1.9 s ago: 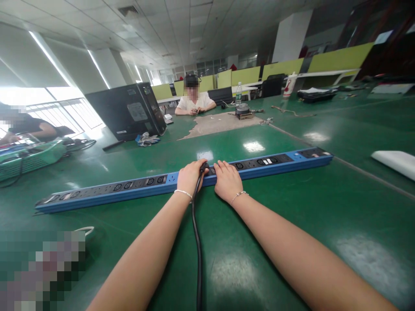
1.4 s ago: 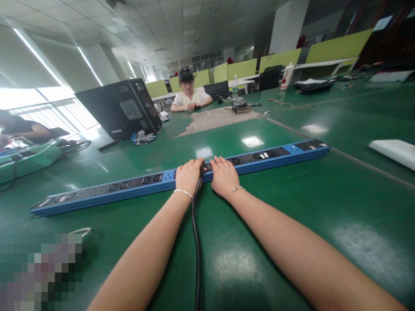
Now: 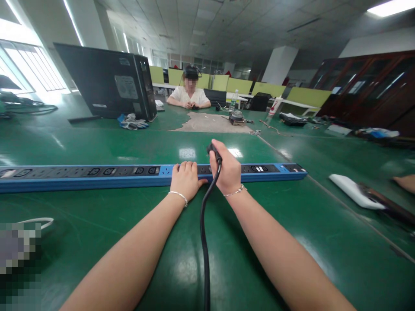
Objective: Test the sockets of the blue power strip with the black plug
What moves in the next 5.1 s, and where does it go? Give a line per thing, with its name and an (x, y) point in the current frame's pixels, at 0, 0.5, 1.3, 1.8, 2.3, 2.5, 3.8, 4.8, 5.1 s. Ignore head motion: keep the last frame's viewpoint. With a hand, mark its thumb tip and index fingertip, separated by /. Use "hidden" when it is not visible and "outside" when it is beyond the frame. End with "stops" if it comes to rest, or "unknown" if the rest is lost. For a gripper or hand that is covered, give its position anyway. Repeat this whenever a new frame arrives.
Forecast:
black plug with cord: (214, 151) (252, 166) (249, 166) (281, 165) (276, 165) (275, 166) (285, 166) (277, 164) (276, 165)
right hand: (213, 156)/(210, 145) (252, 165)/(250, 160) (255, 164)/(252, 157) (282, 165)/(280, 160) (277, 164)/(275, 159) (276, 166)/(274, 161) (286, 166)/(283, 162) (279, 163)/(276, 159) (277, 166)/(274, 162)

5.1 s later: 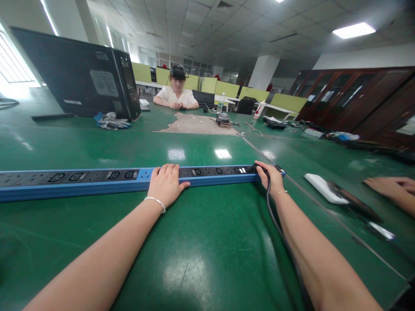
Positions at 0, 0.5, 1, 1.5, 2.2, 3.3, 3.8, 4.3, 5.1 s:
black plug with cord: (257, 167) (257, 170) (256, 168) (240, 164) (232, 170) (189, 169) (187, 170) stops
left hand: (188, 182)/(180, 167) (189, 182)/(180, 166) (189, 182)/(179, 166) (189, 182)/(179, 167) (190, 182)/(180, 167) (183, 184)/(171, 170) (184, 182)/(171, 170) (184, 182)/(172, 171) (141, 184)/(130, 167)
right hand: (258, 167)/(255, 163) (259, 173)/(254, 164) (255, 166)/(257, 170) (243, 158)/(247, 163) (227, 165)/(234, 168) (188, 164)/(192, 167) (182, 165)/(188, 164) (184, 167)/(190, 165) (183, 167)/(190, 167)

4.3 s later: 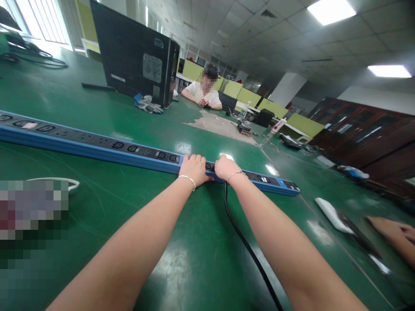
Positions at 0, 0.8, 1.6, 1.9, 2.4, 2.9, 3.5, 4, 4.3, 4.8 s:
black plug with cord: (218, 168) (219, 169) (218, 166) (233, 155) (192, 155) (188, 158) (189, 158) (183, 160) stops
left hand: (216, 176)/(204, 163) (181, 168)/(172, 152) unknown
right hand: (217, 163)/(220, 163) (218, 163)/(220, 164) (218, 163)/(222, 165) (233, 152)/(235, 155) (192, 150)/(193, 155) (188, 153)/(191, 151) (188, 156)/(189, 156) (183, 156)/(185, 154) (183, 156)/(185, 154) (185, 154)/(190, 153)

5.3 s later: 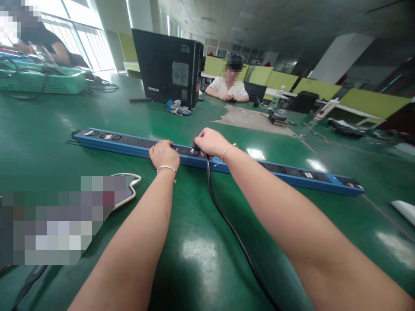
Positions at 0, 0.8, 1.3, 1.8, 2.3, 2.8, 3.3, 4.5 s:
black plug with cord: (202, 154) (181, 148) (179, 150) (201, 151) (221, 152) (217, 153) (215, 156) (246, 151)
left hand: (169, 148)/(173, 145) (171, 146)/(174, 144) (176, 146)/(180, 143) (175, 147)/(180, 144) (175, 147)/(180, 145) (175, 147)/(180, 145) (176, 146)/(181, 145) (188, 148)/(192, 148)

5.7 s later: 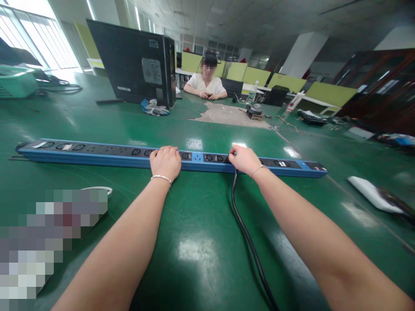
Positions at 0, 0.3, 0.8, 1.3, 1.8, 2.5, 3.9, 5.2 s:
black plug with cord: (231, 158) (253, 147) (268, 155) (272, 160) (272, 162) (274, 162) (301, 164) (332, 151)
left hand: (178, 152)/(180, 150) (177, 152)/(179, 150) (177, 152)/(179, 150) (176, 152)/(179, 151) (184, 154)/(184, 149) (200, 162)/(195, 151) stops
right hand: (233, 153)/(232, 154) (254, 144)/(254, 146) (267, 155)/(266, 155) (270, 159)/(270, 159) (271, 159)/(270, 160) (280, 155)/(284, 157) (297, 163)/(301, 163) (337, 147)/(338, 152)

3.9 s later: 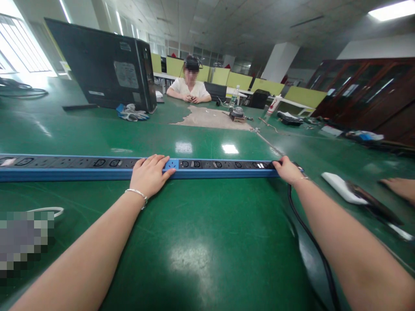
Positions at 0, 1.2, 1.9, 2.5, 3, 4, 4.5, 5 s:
black plug with cord: (278, 164) (303, 150) (286, 162) (283, 164) (284, 165) (278, 162) stops
right hand: (273, 163)/(277, 163) (306, 146)/(308, 151) (286, 160)/(289, 163) (282, 162)/(287, 162) (281, 163)/(286, 163) (277, 161)/(280, 163) (275, 160)/(279, 161) (274, 163)/(278, 162)

